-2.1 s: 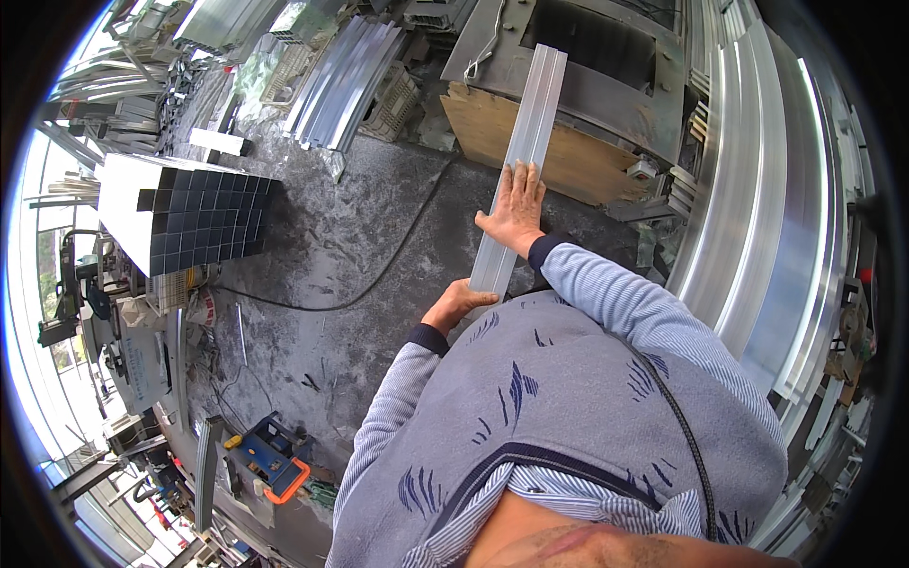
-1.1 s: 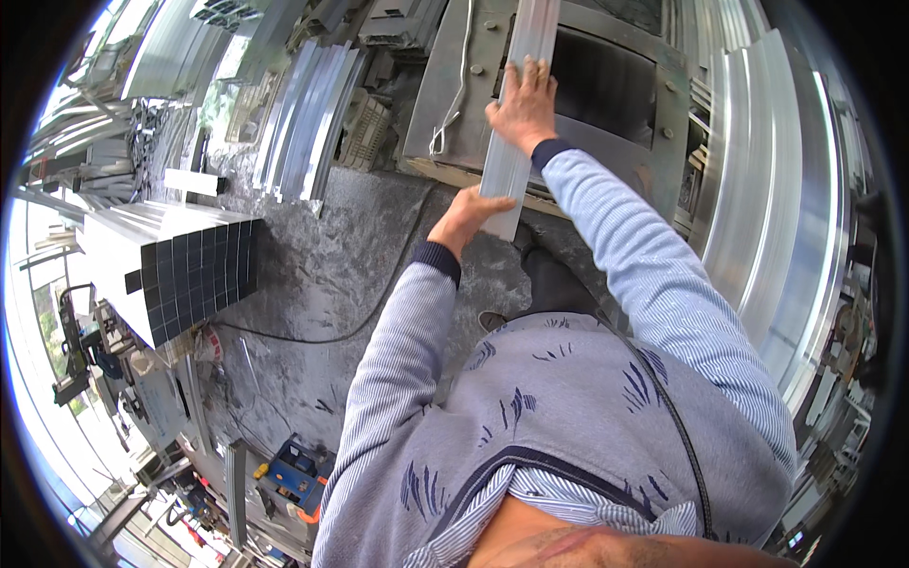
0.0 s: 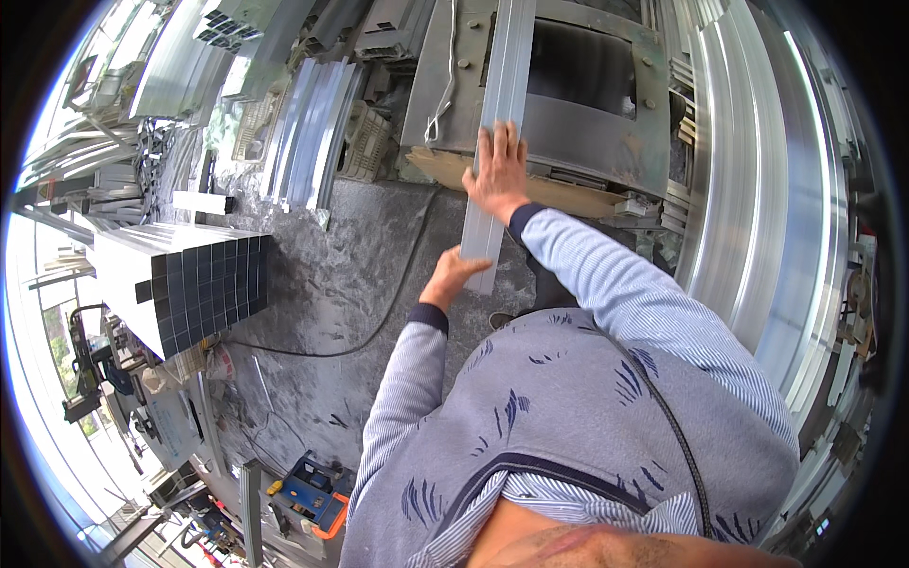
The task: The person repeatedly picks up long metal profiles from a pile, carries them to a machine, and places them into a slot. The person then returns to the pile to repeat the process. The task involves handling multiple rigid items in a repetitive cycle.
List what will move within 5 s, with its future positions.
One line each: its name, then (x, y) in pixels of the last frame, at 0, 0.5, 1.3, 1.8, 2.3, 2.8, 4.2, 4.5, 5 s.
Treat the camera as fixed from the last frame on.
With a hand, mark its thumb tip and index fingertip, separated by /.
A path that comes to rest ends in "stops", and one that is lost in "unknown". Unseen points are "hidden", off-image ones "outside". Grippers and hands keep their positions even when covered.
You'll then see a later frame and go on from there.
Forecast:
long grooved aluminium profile: (500, 131) (531, 76) (493, 204) (495, 155) (530, 58) (508, 115) (525, 55) (520, 116) (501, 201)
left hand: (490, 263)/(487, 252) (523, 178)/(515, 175) (481, 332)/(475, 316) (470, 294)/(487, 286) (519, 176)/(480, 157) (502, 261)/(468, 240) (517, 172)/(480, 146) (509, 256)/(478, 233) (486, 335)/(455, 316)
right hand: (471, 171)/(485, 131) (506, 89)/(520, 54) (462, 246)/(478, 202) (467, 180)/(498, 126) (489, 79)/(506, 38) (476, 162)/(487, 117) (492, 83)/(505, 46) (487, 167)/(498, 123) (466, 271)/(476, 220)

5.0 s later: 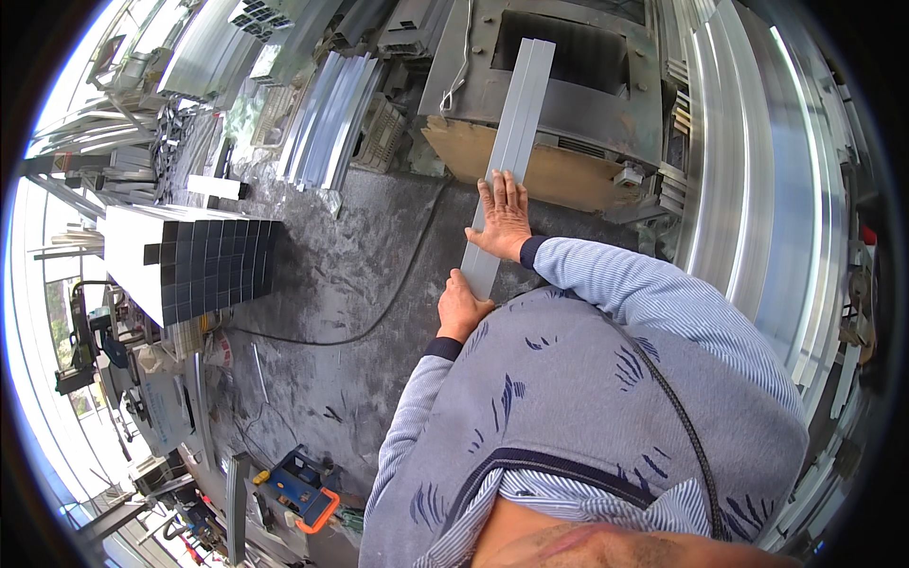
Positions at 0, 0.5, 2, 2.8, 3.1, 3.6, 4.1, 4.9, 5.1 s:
long grooved aluminium profile: (507, 168) (487, 212) (528, 85) (517, 152) (526, 79) (518, 109) (504, 163) (537, 41) (528, 44)
left hand: (489, 299)/(459, 279) (448, 347)/(423, 322) (520, 189)/(512, 181) (501, 287)/(497, 272) (516, 181)/(512, 174) (508, 222)/(505, 214) (482, 302)/(479, 290) (527, 138)/(493, 118) (525, 144)/(488, 123)
right hand: (472, 231)/(483, 182) (499, 236)/(460, 214) (506, 85)/(522, 58) (488, 185)/(507, 150) (503, 84)/(524, 56) (494, 119)/(522, 87) (475, 201)/(504, 162) (504, 67)/(522, 33) (500, 66)/(517, 34)

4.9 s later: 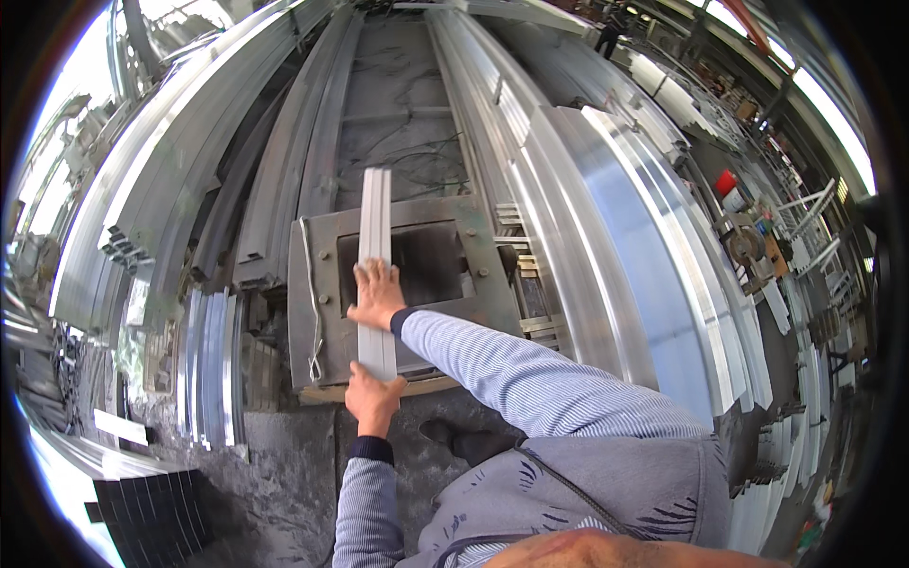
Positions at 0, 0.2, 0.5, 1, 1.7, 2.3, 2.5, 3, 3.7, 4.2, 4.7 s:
long grooved aluminium profile: (375, 273) (368, 280) (377, 333) (385, 404) (371, 277) (393, 411) (395, 436) (392, 451) (396, 455) (397, 452) (401, 442)
left hand: (398, 383)/(361, 372) (399, 389)/(358, 378) (418, 456)/(382, 449) (431, 517)/(400, 516) (397, 382)/(359, 371) (435, 519)/(402, 518) (436, 536)/(403, 535) (417, 547)/(393, 539) (408, 546)/(415, 541) (432, 547)/(429, 537) (446, 542)/(442, 535)
right hand: (353, 310)/(359, 265) (349, 309)/(355, 268) (366, 382)/(366, 338) (379, 466)/(376, 424) (350, 303)/(357, 262) (384, 468)/(383, 426) (388, 487)/(383, 444) (399, 492)/(393, 487) (397, 488)/(404, 474) (410, 491)/(411, 472) (396, 483)/(392, 443)

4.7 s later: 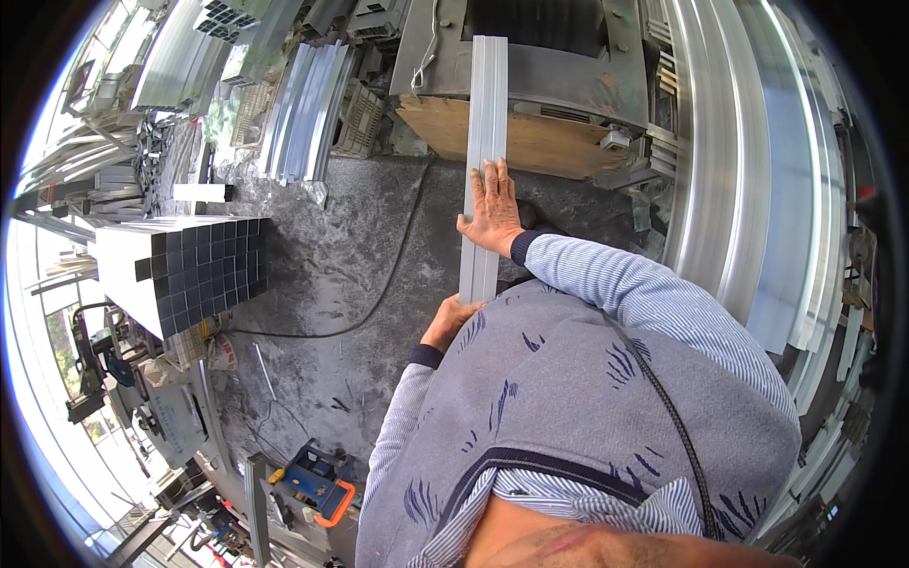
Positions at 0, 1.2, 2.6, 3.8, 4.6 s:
long grooved aluminium profile: (486, 170) (489, 97) (495, 61) (496, 32) (484, 107)
left hand: (487, 303)/(486, 298) (490, 218)/(484, 216) (492, 182)/(487, 179) (499, 133)/(476, 129) (486, 249)/(456, 237)
right hand: (464, 216)/(475, 168) (467, 123)/(480, 86) (470, 89)/(497, 53) (490, 31)/(505, 17) (457, 159)/(472, 114)

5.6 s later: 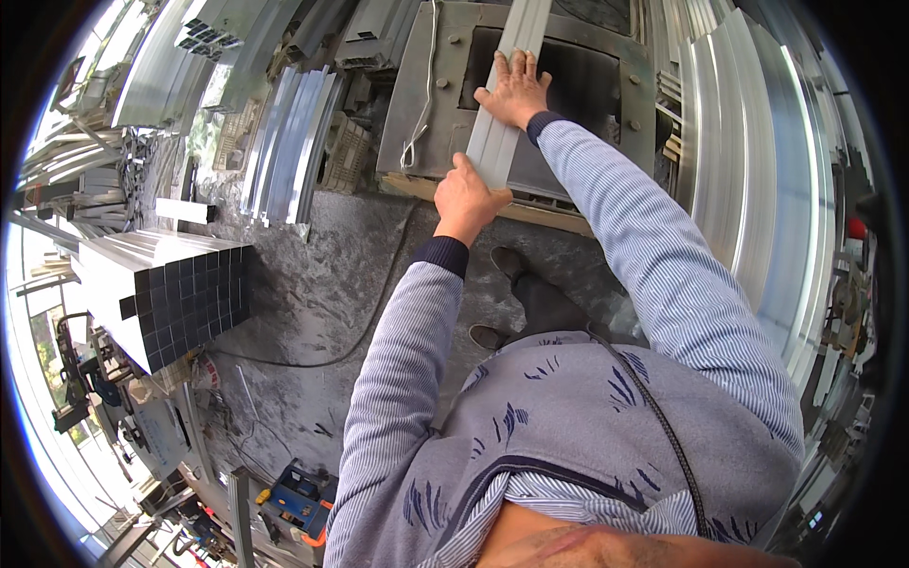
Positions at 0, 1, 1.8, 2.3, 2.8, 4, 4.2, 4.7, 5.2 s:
long grooved aluminium profile: (514, 74) (470, 272) (391, 400) (448, 508) (466, 533) (455, 549) (457, 542) (468, 525) (476, 514)
left hand: (499, 199)/(464, 174) (461, 382)/(432, 362) (459, 464)/(440, 469) (478, 489)/(495, 491) (472, 522)/(483, 514) (456, 539)/(473, 538) (460, 533)/(477, 533) (473, 514)/(485, 513) (482, 501)/(495, 500)
right hand: (480, 95)/(500, 56) (458, 298)/(468, 251) (377, 357)/(381, 351) (414, 339)/(422, 338) (414, 413)/(415, 403) (427, 496)/(429, 487) (433, 504)/(435, 494) (447, 514)/(450, 505) (463, 516)/(466, 508)

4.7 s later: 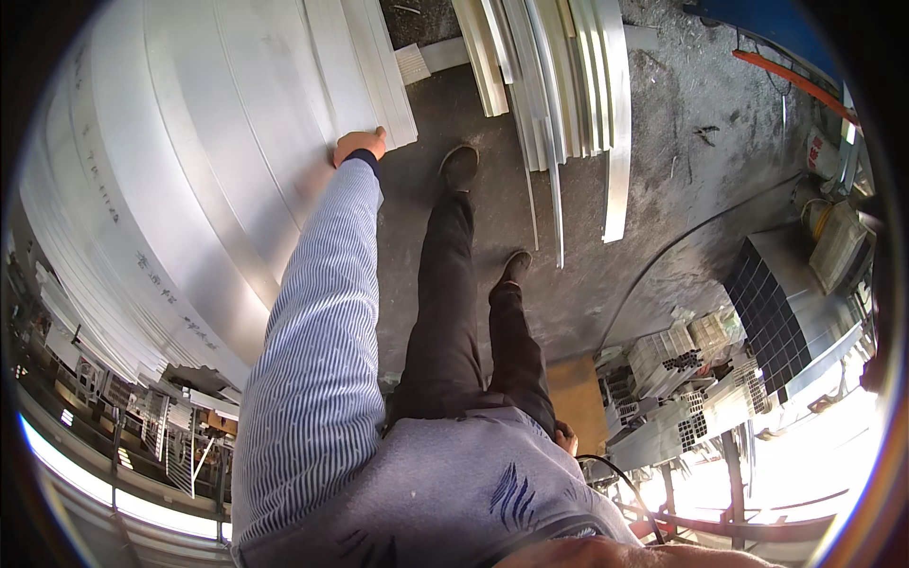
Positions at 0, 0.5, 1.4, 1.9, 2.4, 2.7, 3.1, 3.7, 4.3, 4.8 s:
left hand: (382, 132)/(357, 142) (381, 141)/(356, 149) (480, 291)/(462, 301) (606, 358)/(597, 346) (631, 378)/(629, 371) (651, 387)/(650, 380) (650, 392)/(649, 383) (677, 371)/(687, 365) stops
right hand: (557, 431)/(555, 423) (541, 438)/(538, 432) (523, 401)/(526, 391) (509, 401)/(509, 394) (554, 428)/(553, 420) (591, 447)/(594, 444) (609, 443)/(612, 442) (602, 446)/(604, 445) stops

